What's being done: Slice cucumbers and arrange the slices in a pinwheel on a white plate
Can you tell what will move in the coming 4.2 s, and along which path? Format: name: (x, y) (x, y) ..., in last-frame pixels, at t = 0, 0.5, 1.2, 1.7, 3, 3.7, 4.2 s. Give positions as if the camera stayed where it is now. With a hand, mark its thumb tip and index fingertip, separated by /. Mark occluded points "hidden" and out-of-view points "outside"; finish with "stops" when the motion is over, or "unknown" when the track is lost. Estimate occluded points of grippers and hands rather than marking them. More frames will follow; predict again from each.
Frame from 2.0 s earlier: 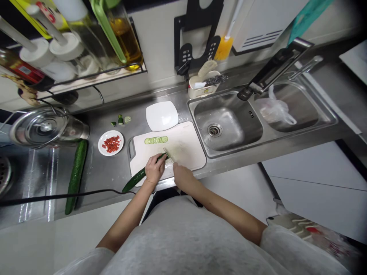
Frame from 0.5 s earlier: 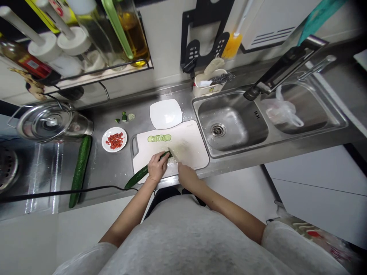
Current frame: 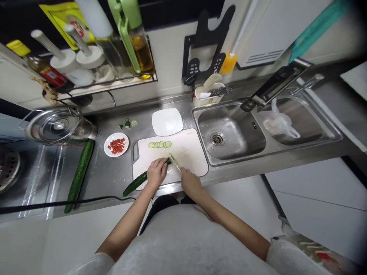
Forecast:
black-handled kitchen knife: (179, 167) (201, 166) (206, 165) (206, 164) (221, 168) (208, 166) (181, 167)
pale cucumber slice: hidden (177, 158) (178, 154) (179, 151) (192, 129) (191, 132) (191, 132)
left hand: (166, 163)/(168, 158) (174, 159)/(174, 153) (181, 159)/(181, 159) (179, 156)/(181, 155) (191, 132)/(194, 130) (167, 153)/(169, 151) (166, 163)/(169, 159)
right hand: (186, 176)/(182, 171) (203, 168)/(192, 159) (208, 166)/(200, 158) (209, 166)/(201, 157) (224, 169)/(218, 162) (204, 163)/(204, 167) (185, 172)/(183, 166)

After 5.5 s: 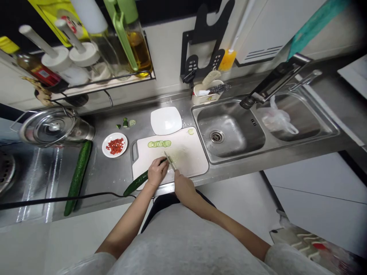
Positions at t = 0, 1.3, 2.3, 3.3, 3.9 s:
right hand: (178, 182)/(176, 173) (180, 180)/(177, 175) (182, 181)/(178, 175) (183, 180)/(179, 176) (184, 177)/(180, 174)

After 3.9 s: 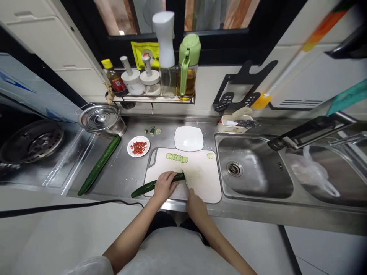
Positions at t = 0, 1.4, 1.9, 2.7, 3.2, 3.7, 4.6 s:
black-handled kitchen knife: (189, 189) (221, 195) (224, 195) (228, 196) (223, 186) (215, 179) (217, 183)
cucumber with a cut end: (157, 183) (156, 185) (156, 185) (156, 185) (156, 184) (155, 184) (143, 161)
round cucumber slice: hidden (195, 186) (196, 181) (187, 159) stops
left hand: (177, 182)/(177, 173) (197, 184)/(195, 184) (196, 179)/(196, 179) (186, 159)/(188, 158) (175, 178)/(174, 169) (162, 184)/(166, 175) (152, 160)/(149, 151)
right hand: (193, 200)/(189, 195) (223, 199)/(212, 187) (227, 200)/(216, 189) (231, 201)/(222, 190) (226, 192)/(221, 183) (216, 185)/(214, 179) (215, 184)/(214, 181)

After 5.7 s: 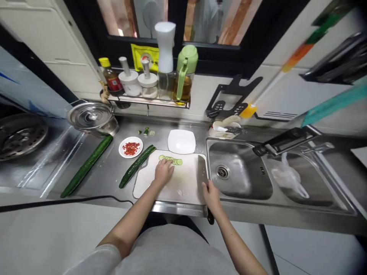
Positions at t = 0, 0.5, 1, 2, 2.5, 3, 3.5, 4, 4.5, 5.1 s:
black-handled kitchen knife: (205, 183) (207, 186) (204, 187) (181, 190) (181, 189) (181, 187) (180, 187) (182, 188) (190, 193) (197, 189)
round cucumber slice: (179, 162) (180, 161) (176, 167) (166, 176) (166, 176) (166, 176) (166, 175) (166, 176) (168, 177) hidden
left hand: (173, 165)/(173, 160) (181, 161)/(182, 159) (175, 167)/(175, 166) (162, 175)/(163, 174) (162, 174)/(164, 173) (162, 174)/(165, 172) (162, 174)/(164, 173) (163, 176)/(164, 172) (164, 176)/(165, 174) (156, 170)/(156, 166)
right hand: (204, 182)/(201, 182) (206, 186)/(203, 186) (203, 186)/(201, 188) (186, 195)/(184, 194) (186, 193)/(184, 192) (188, 192)/(184, 191) (188, 192)/(183, 191) (188, 193)/(184, 191) (197, 198)/(192, 197) (198, 191)/(197, 191)

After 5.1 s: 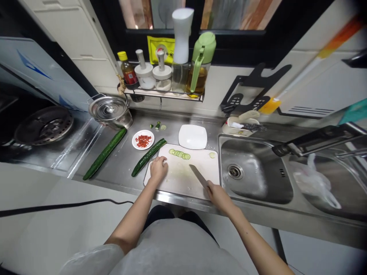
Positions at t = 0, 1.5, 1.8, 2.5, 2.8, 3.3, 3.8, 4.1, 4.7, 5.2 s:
black-handled kitchen knife: (206, 186) (191, 183) (190, 183) (189, 183) (190, 184) (197, 191) (204, 193) (204, 189) (206, 188) (209, 189)
round cucumber slice: (187, 157) (176, 171) (176, 171) (176, 171) (176, 171) (177, 171) (171, 169) (161, 166) stops
left hand: (166, 163)/(167, 159) (171, 168)/(173, 167) (171, 168)/(173, 167) (173, 167)/(175, 168) (172, 167)/(175, 168) (174, 170)/(175, 168) (171, 168)/(169, 168) (158, 165)/(158, 165) (171, 161)/(170, 161) (185, 156)/(185, 152)
right hand: (208, 188)/(207, 187) (198, 191)/(194, 187) (196, 190)/(192, 186) (196, 190)/(191, 186) (197, 192)/(192, 187) (204, 198)/(197, 191) (206, 195)/(203, 192) (205, 193)/(203, 190) (207, 190)/(205, 187) (211, 191)/(208, 187)

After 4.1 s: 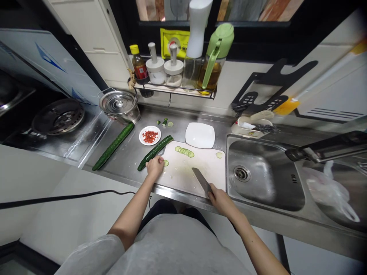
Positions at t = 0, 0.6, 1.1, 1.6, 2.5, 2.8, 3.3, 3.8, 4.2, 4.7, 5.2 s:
black-handled kitchen knife: (208, 189) (211, 188) (214, 189) (213, 189) (192, 182) (192, 181) (192, 181) (191, 180) (192, 181) (197, 188) (207, 192)
round cucumber slice: (191, 154) (191, 154) (191, 155) (191, 158) (180, 167) stops
left hand: (164, 162)/(163, 161) (176, 158)/(176, 159) (191, 155)/(191, 151) (188, 157)/(189, 157) (177, 163)/(177, 162) (177, 163)/(178, 162) (176, 162)/(179, 163) (176, 163)/(180, 163) (176, 163)/(179, 163) (177, 164)/(179, 164) (179, 166)/(180, 164)
right hand: (210, 193)/(208, 190) (212, 190)/(210, 187) (216, 192)/(213, 188) (215, 191)/(212, 188) (197, 188)/(194, 184) (197, 188)/(194, 184) (198, 187)/(193, 183) (198, 188)/(193, 182) (199, 190)/(194, 184) (203, 196)/(198, 191) (208, 193)/(206, 189)

